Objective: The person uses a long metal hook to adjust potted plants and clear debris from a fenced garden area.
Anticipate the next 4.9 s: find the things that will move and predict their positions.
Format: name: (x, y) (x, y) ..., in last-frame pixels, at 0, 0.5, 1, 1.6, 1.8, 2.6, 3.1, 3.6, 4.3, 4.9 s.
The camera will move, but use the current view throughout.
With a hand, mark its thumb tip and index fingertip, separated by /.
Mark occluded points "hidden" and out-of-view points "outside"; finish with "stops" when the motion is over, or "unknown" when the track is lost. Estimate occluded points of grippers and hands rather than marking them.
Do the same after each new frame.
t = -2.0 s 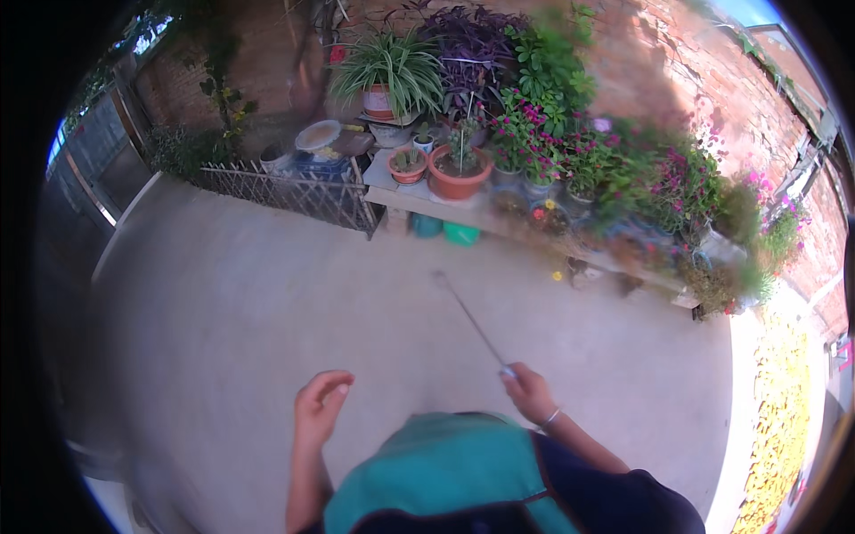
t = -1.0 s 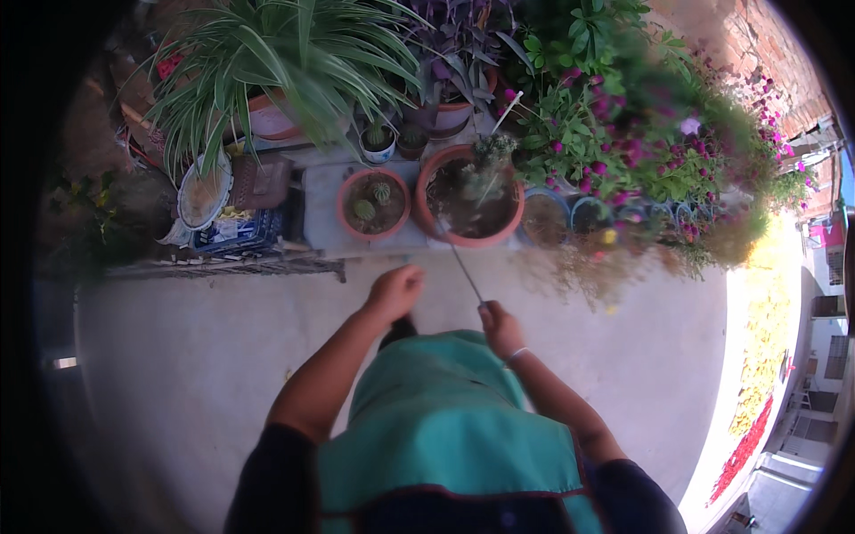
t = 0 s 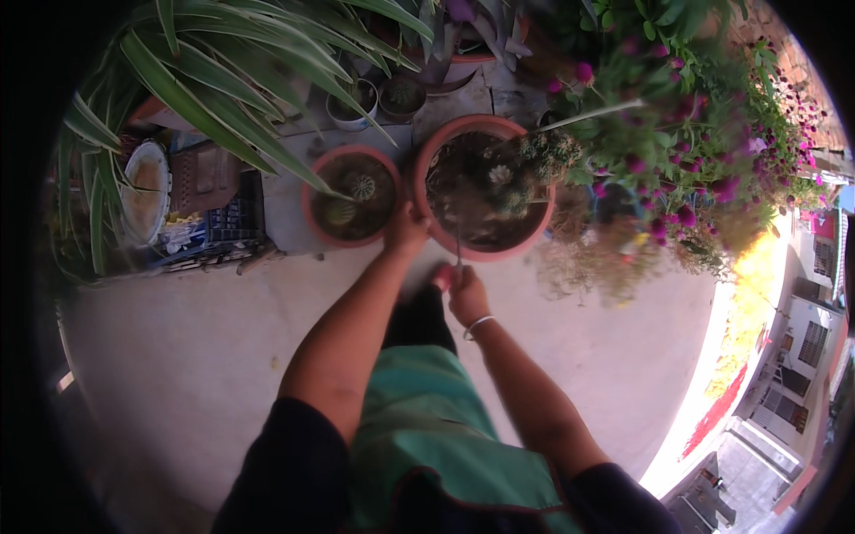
long metal hook tool: (458, 246) (486, 264) (514, 260) (528, 259) (516, 270) (510, 251) (532, 231) (526, 198) (541, 194) (564, 238)
left hand: (425, 220)/(419, 207) (420, 220)/(416, 209) (420, 218)/(410, 202) (412, 214)/(403, 199) (410, 216)/(403, 201) (408, 214)/(407, 209) (407, 215)/(401, 204) (399, 226)/(381, 212) (407, 230)/(394, 218) (401, 195)/(398, 190)
right hand: (453, 268)/(457, 273) (505, 310)/(510, 315) (540, 287)/(546, 288) (561, 297)/(557, 307) (536, 316)/(533, 323) (502, 298)/(502, 308) (532, 288)/(528, 299) (540, 227)/(537, 221) (552, 220)/(544, 214) (580, 286)/(576, 295)

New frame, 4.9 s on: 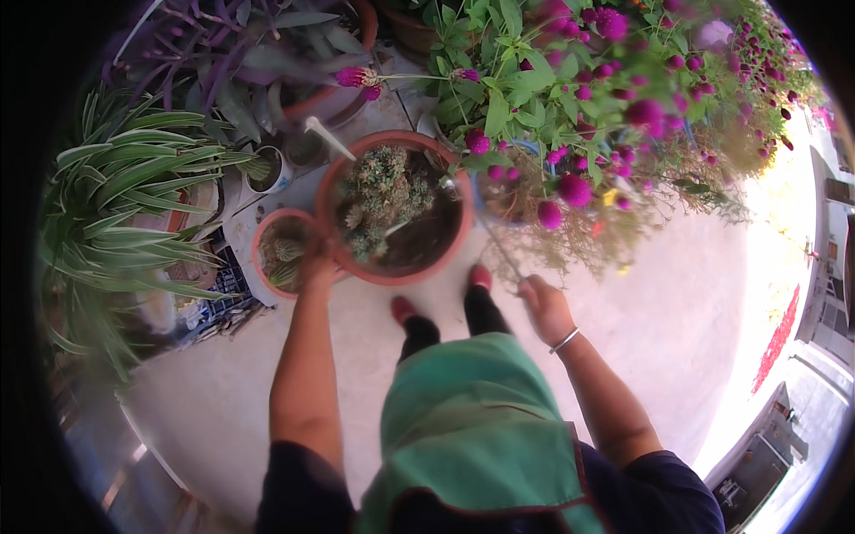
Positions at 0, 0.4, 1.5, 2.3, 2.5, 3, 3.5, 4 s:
long metal hook tool: (492, 235) (431, 299) (353, 249) (361, 233) (364, 230) (388, 271) (457, 293) (462, 280)
left hand: (330, 241)/(331, 235) (358, 259)/(362, 258) (348, 236)/(345, 233) (348, 238)/(345, 235) (347, 237)/(345, 235) (346, 236)/(344, 233) (338, 235)/(338, 232) (335, 230)/(334, 226)
right hand: (521, 285)/(524, 294) (463, 353)/(469, 357) (350, 287)/(345, 301) (354, 293)/(352, 302) (361, 284)/(357, 295) (400, 324)/(402, 333) (470, 346)/(480, 352) (478, 327)/(490, 332)

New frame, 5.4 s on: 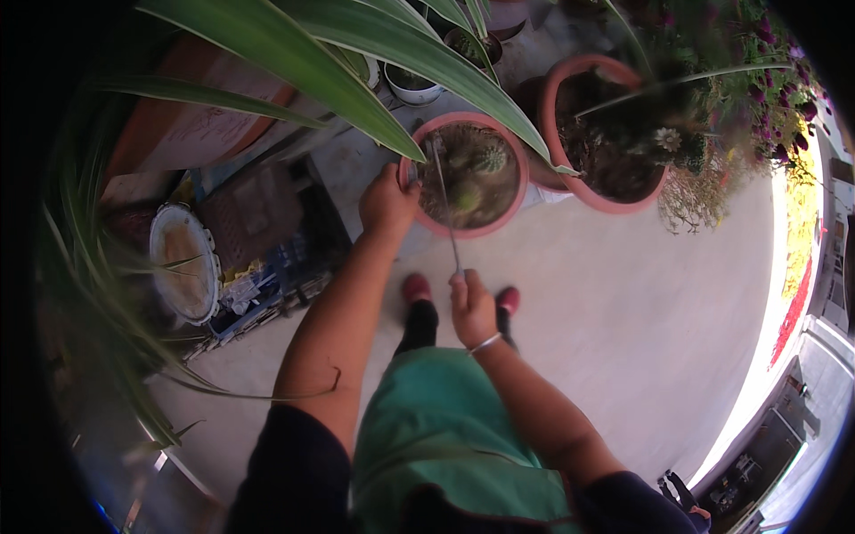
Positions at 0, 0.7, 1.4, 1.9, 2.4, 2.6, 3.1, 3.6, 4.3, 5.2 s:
long metal hook tool: (446, 214) (440, 213) (450, 242) (464, 264) (463, 268) (451, 230) (527, 217) (498, 250) (503, 234) (501, 233)
small terracotta pot with round cacti: (465, 175) (462, 175) (468, 183) (466, 187) (467, 184) (470, 183) (466, 184) (462, 185) (460, 193) (463, 193)
left hand: (417, 183)/(399, 176) (405, 178)/(398, 177) (411, 181)/(402, 179) (410, 186)/(402, 183) (408, 183)/(403, 180) (413, 182)/(406, 180) (410, 185)/(405, 181) (405, 185)/(399, 185) (416, 223)/(413, 227) (419, 222)/(413, 224)
right hand: (455, 278)/(458, 283) (448, 274)/(445, 287) (467, 297)/(468, 307) (492, 314)/(494, 327) (487, 323)/(493, 329) (480, 293)/(486, 299) (542, 273)/(548, 282) (491, 310)/(493, 320) (499, 300)/(490, 317) (501, 303)/(493, 318)

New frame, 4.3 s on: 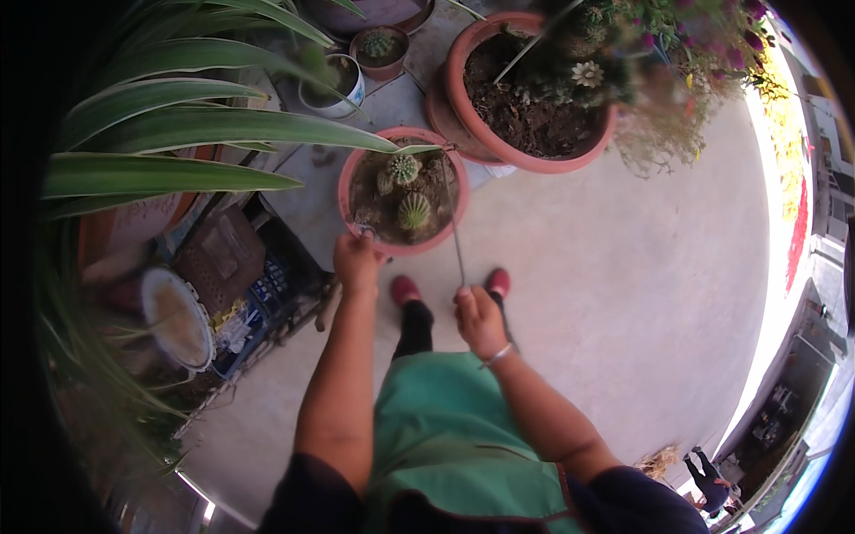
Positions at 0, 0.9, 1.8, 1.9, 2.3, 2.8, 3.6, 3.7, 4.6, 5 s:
long metal hook tool: (453, 222) (450, 221) (434, 235) (424, 269) (397, 225) (427, 285) (446, 285) (447, 287) (488, 248) (522, 273)
left hand: (369, 230)/(368, 235) (372, 229)/(368, 231) (393, 239)/(393, 242) (400, 241)/(396, 242) (398, 241)/(396, 242) (398, 242)/(396, 241) (392, 241)/(390, 238) (391, 240)/(390, 237) (407, 226)/(395, 196) (374, 276)/(367, 246)
right hand: (462, 289)/(459, 308) (465, 291)/(462, 308) (466, 314)/(474, 322) (463, 333)/(472, 338) (428, 289)/(436, 294) (464, 334)/(475, 335) (483, 326)/(496, 324) (485, 325)/(498, 324) (523, 315)/(532, 307) (560, 329)/(576, 322)

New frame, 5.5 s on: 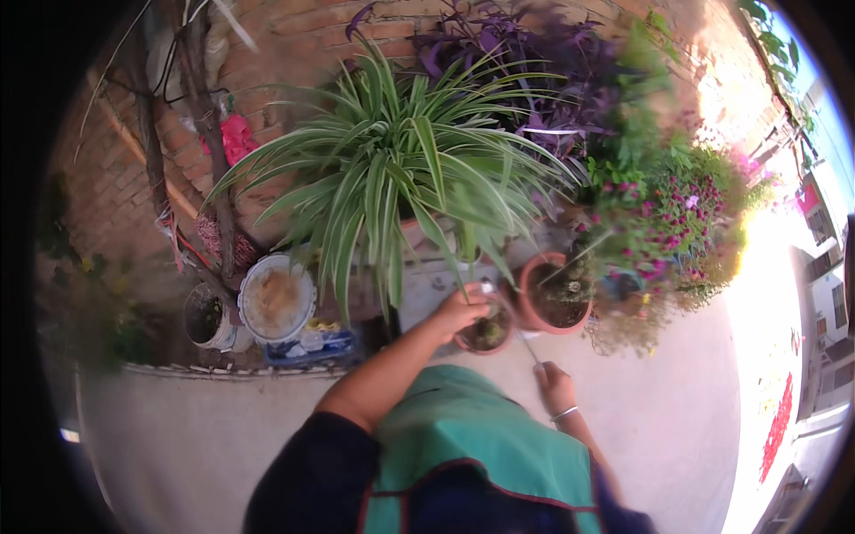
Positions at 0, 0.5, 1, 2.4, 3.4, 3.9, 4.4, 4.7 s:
long metal hook tool: (532, 351) hidden hidden hidden (170, 353) (175, 359) (167, 351) (185, 350)
left hand: (490, 307)/(482, 286) (365, 354)/(364, 343) (194, 421)/(197, 406) (127, 334)/(135, 337) (135, 335)/(139, 332) stops
right hand: (538, 368)/(542, 372) (429, 380)/(438, 377) (252, 428)/(260, 421) (141, 342)/(145, 339) (171, 355)/(174, 356) (177, 361)/(179, 359) (168, 352)/(172, 352) (185, 349)/(188, 348)

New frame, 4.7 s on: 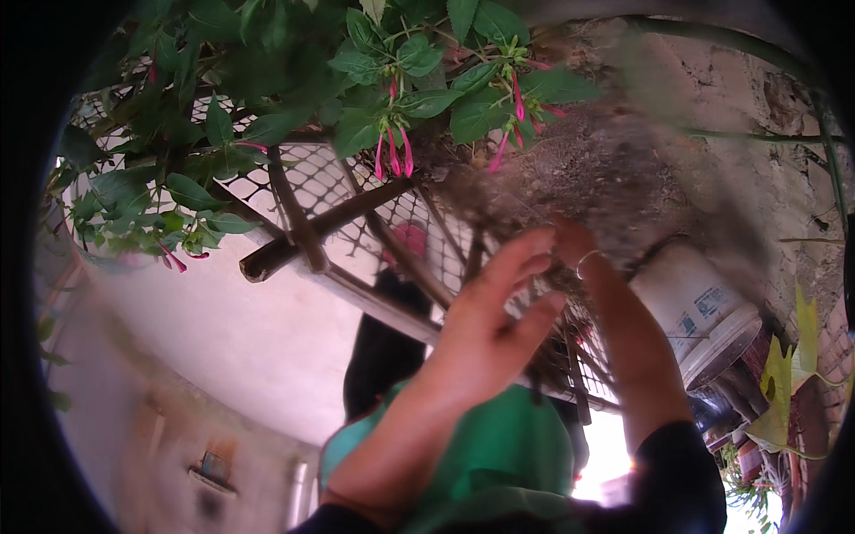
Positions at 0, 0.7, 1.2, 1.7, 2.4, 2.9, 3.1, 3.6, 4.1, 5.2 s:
long metal hook tool: (532, 210) (567, 241) hidden hidden (644, 326) (614, 362) (639, 319) (619, 315) (602, 312) (645, 410)
left hand: (557, 304)/(547, 236) (591, 339)/(594, 285) (592, 332)/(596, 283) (590, 331)/(593, 283) (603, 345)/(611, 297) (519, 406)/(532, 368) (502, 444)/(514, 417) (471, 410)/(489, 389) (485, 408)/(501, 386) (455, 393)/(460, 373)
right hand: (549, 228)/(551, 219) (584, 244)/(586, 231) (576, 269)/(580, 263) (603, 301)/(605, 300) (649, 354)/(653, 345) (623, 386)/(629, 367) (642, 346)/(647, 329) (608, 307)/(602, 290) (613, 334)/(613, 324) (540, 465)/(532, 448)

